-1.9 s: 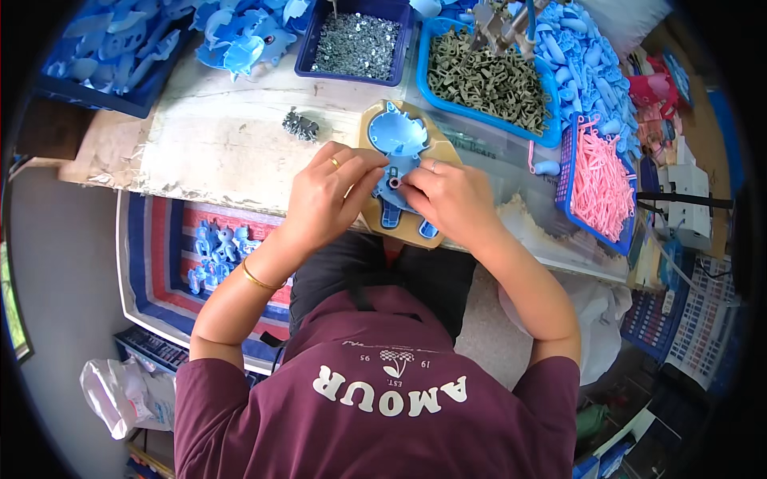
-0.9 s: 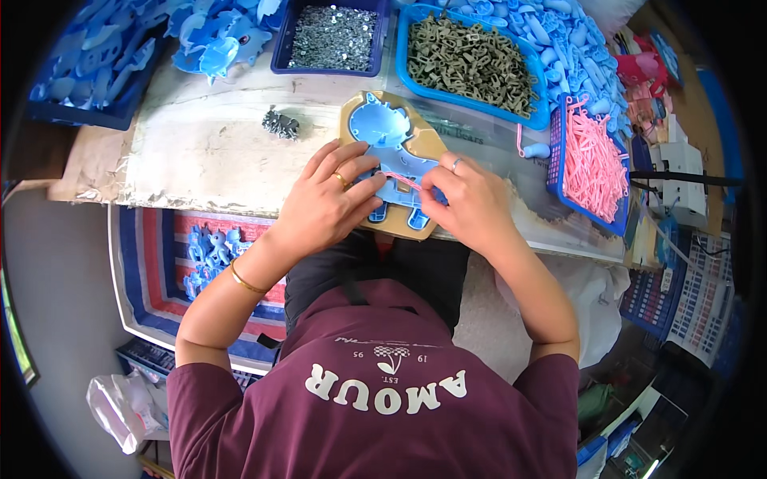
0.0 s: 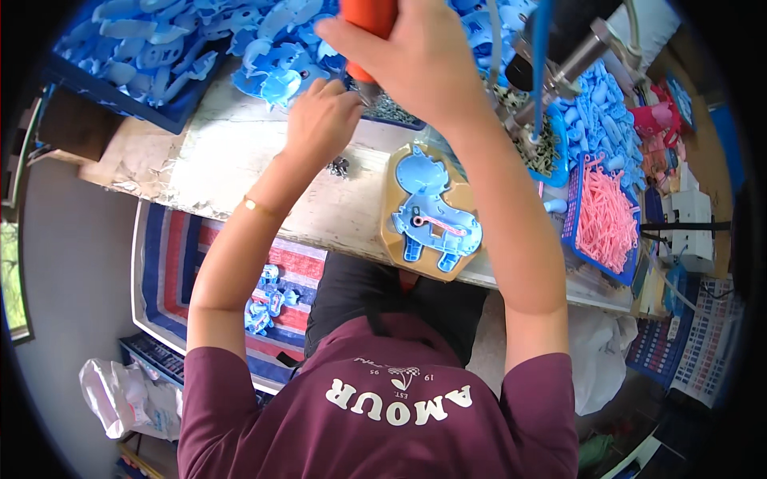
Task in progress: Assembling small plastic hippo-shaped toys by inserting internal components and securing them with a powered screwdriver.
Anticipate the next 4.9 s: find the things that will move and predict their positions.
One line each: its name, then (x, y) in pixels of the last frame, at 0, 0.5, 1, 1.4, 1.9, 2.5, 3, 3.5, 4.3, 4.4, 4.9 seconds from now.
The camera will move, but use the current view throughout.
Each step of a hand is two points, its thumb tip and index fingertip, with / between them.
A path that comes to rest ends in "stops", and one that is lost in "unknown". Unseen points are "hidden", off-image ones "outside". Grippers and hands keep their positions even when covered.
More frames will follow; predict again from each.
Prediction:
orange electric screwdriver: (369, 24) (478, 43) (502, 60) (543, 87) (546, 97) (548, 121) (531, 146) (556, 144) (546, 150) (537, 149) (539, 152)
left hand: (360, 106)/(354, 106) (391, 96)/(384, 92) (414, 135)/(408, 126) (452, 209)/(443, 195) (456, 219)/(450, 205) (454, 239)/(450, 217) (442, 254)/(449, 227) (459, 242)/(461, 227) (454, 249)/(455, 223) (447, 250)/(455, 221) (444, 251)/(443, 226)
right hand: (329, 18)/outside (411, 76)/(435, 34) (442, 94)/(448, 57) (472, 128)/(471, 89) (479, 145)/(472, 102) (479, 177)/(472, 128) (475, 187)/(479, 148) (487, 196)/(484, 146) (483, 191)/(487, 149) (479, 186)/(484, 147) (479, 189)/(482, 154)

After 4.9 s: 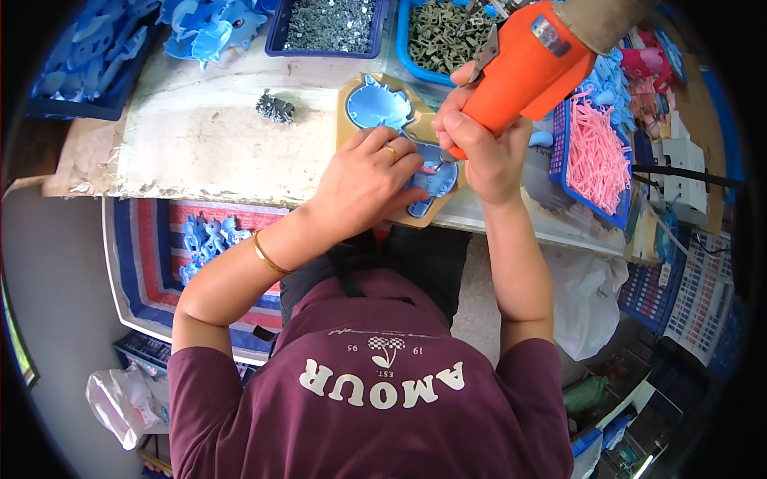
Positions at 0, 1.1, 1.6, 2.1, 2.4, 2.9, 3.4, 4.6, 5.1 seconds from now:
orange electric screwdriver: (521, 75) outside stops
black auto-feed screwdriver with blue hose: hidden outside (532, 34) (537, 27) outside outside stops
pink plastic lever: (428, 169) (428, 169) (428, 169) (428, 169) (407, 172) hidden hidden hidden hidden
blue hippo leg piece: hidden hidden hidden hidden hidden hidden (478, 120) (385, 170) (385, 178)
left hand: (418, 194)/(413, 165) (378, 199)/(388, 174) (387, 200)/(397, 165) (385, 195)/(392, 168) (364, 208)/(371, 192) (238, 260)/(228, 206) (442, 166)/(484, 115) (360, 203)/(372, 177) (364, 207)/(375, 185)

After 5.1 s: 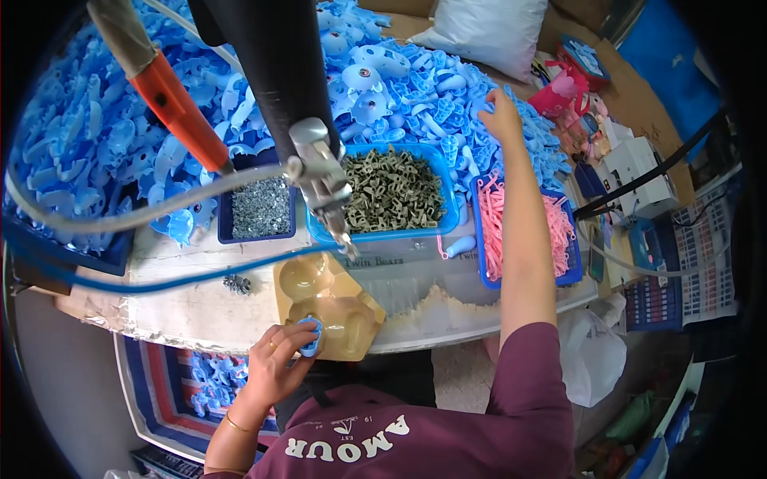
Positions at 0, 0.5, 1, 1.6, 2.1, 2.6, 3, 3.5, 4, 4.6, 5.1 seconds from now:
blue hippo leg piece: (309, 336) (321, 344) (359, 320) (350, 347) stops
blue hippo leg piece: hidden hidden (362, 273) (313, 336) (315, 343) stops
blue hippo body shell: hidden hidden hidden hidden hidden (259, 341) (324, 301) (335, 294) (325, 293) stops
left hand: (314, 351)/(313, 337) (317, 362)/(324, 341) (362, 353)/(365, 330) (220, 260)/(212, 244) (131, 217)/(121, 206) (221, 323)/(232, 313) (294, 330)/(276, 276) (352, 340)/(352, 293) (351, 336)/(351, 295) (350, 334)/(351, 296) (343, 293)/(360, 282)
right hand: (483, 112)/(488, 95) (496, 140)/(497, 108) (394, 273)/(368, 250) (347, 322)/(329, 329) (342, 321)/(329, 319) (305, 341)/(269, 325) (354, 338)/(341, 291) (373, 333)/(366, 294) (370, 327)/(364, 296) (386, 186)/(386, 182) (361, 297)/(354, 294)

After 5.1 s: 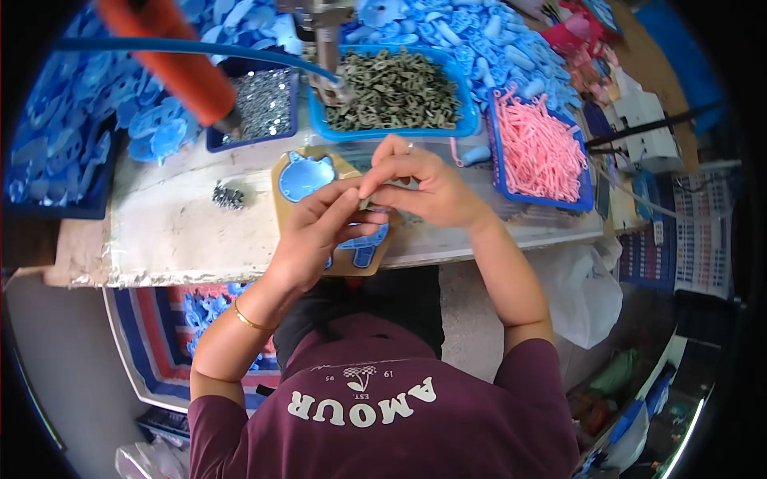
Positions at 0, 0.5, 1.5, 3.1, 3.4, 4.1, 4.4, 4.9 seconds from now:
orange electric screwdriver: (177, 62) (177, 62) (177, 62) (177, 62) (177, 62) (190, 70) (196, 73) (207, 80)
small olive-grey plastic clip: (364, 201) (355, 202) (377, 220) hidden hidden hidden hidden hidden
pink plastic lever: hidden hidden (444, 181) (324, 226) (325, 225) (350, 218) (346, 219) (329, 227)
left hand: (357, 193)/(374, 183) (344, 192)/(346, 187) (363, 216)/(370, 215) (277, 186)/(283, 176) (303, 228)/(304, 212) (326, 249)/(327, 227) (324, 251)/(327, 226) (254, 152)/(251, 150)
right hand: (377, 197)/(369, 193) (524, 131)/(540, 133) (458, 174)/(458, 172) (339, 224)/(339, 216) (337, 224)/(338, 217) (368, 225)/(375, 219) (366, 225)/(376, 218) (144, 64)/(171, 5)

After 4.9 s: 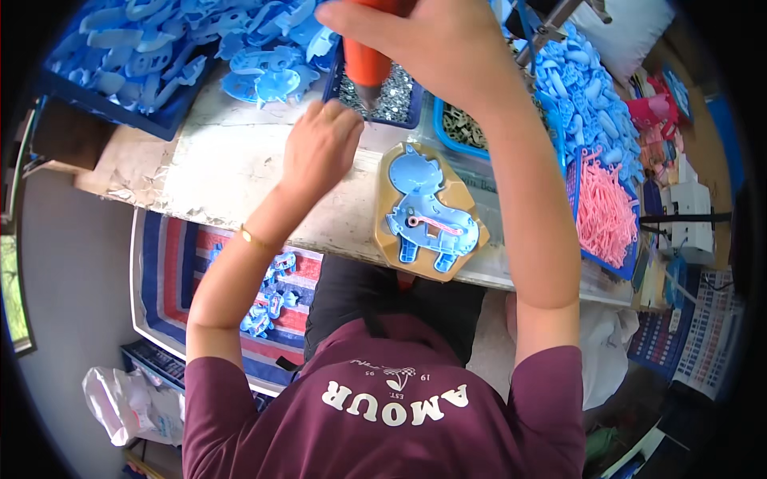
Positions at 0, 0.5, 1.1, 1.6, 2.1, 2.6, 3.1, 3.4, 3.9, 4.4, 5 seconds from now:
orange electric screwdriver: (369, 42) (476, 52) (494, 66) (545, 101) (537, 154) (537, 161) (487, 103) stops
black auto-feed screwdriver with blue hose: (557, 18) (557, 18) (557, 18) (557, 18) (557, 18) (557, 18) (512, 39) (492, 49) (553, 115) (543, 113) (539, 47)
blue hippo leg piece: (443, 261) (443, 261) (443, 261) (443, 261) (443, 261) (443, 261) (443, 261) (443, 261) (443, 261) (443, 261) (312, 308)
blue hippo body shell: (424, 204) (424, 204) (424, 204) (424, 204) (424, 204) (424, 204) (424, 204) (424, 204) (424, 204) (424, 204) (299, 264)
pink plastic lever: (434, 223) (434, 223) (434, 223) (434, 223) (434, 223) (434, 223) (434, 223) (434, 223) (434, 223) (434, 223) (308, 278)
left hand: (364, 129)/(362, 126) (383, 101)/(374, 94) (412, 134)/(408, 124) (451, 216)/(446, 203) (442, 252)/(448, 229) (439, 247)/(449, 227) (415, 247)/(422, 227) (408, 250)/(426, 228) (412, 250)/(425, 232) (411, 247)/(429, 227) (262, 299)/(268, 278)
right hand: outside (427, 82)/(436, 34) (456, 89)/(443, 58) (481, 123)/(466, 99) (486, 175)/(478, 151) (483, 179)/(483, 173) (572, 145)/(532, 85) unknown

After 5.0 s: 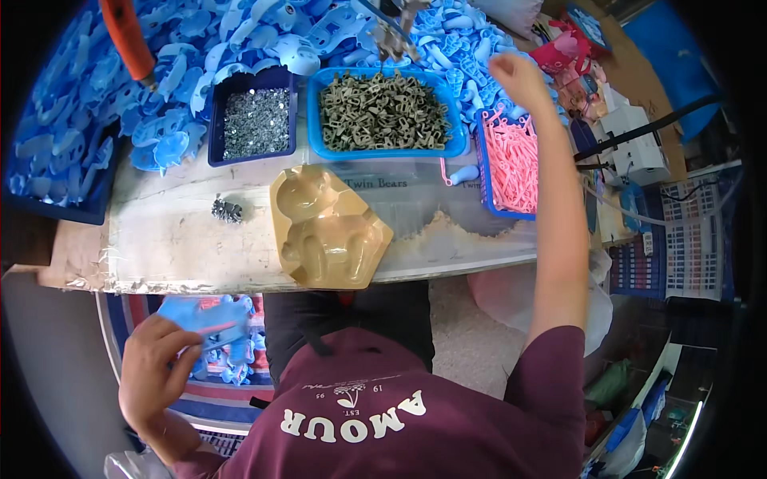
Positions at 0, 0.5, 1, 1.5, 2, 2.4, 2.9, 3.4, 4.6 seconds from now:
blue hippo leg piece: hidden hidden (397, 247) (330, 250) (312, 247) (350, 243) (354, 267) (354, 267) hidden
blue hippo leg piece: hidden hidden hidden hidden (381, 205) (365, 232) (317, 258) (318, 260) hidden
left hand: (199, 355)/(198, 337) (263, 318)/(261, 286) (382, 276)/(392, 232) (319, 279)/(320, 260) (319, 275)/(317, 262) (361, 280)/(356, 263) (283, 280)/(283, 266) (67, 157)/(60, 134) (114, 105)/(101, 97)
right hand: (487, 68)/(489, 60) (477, 80)/(496, 73) (410, 242)/(391, 229) (453, 97)/(461, 87) (394, 188)/(382, 172) (374, 222)/(366, 206) (322, 242)/(318, 231) (331, 241)/(326, 231) (154, 285)/(123, 244)

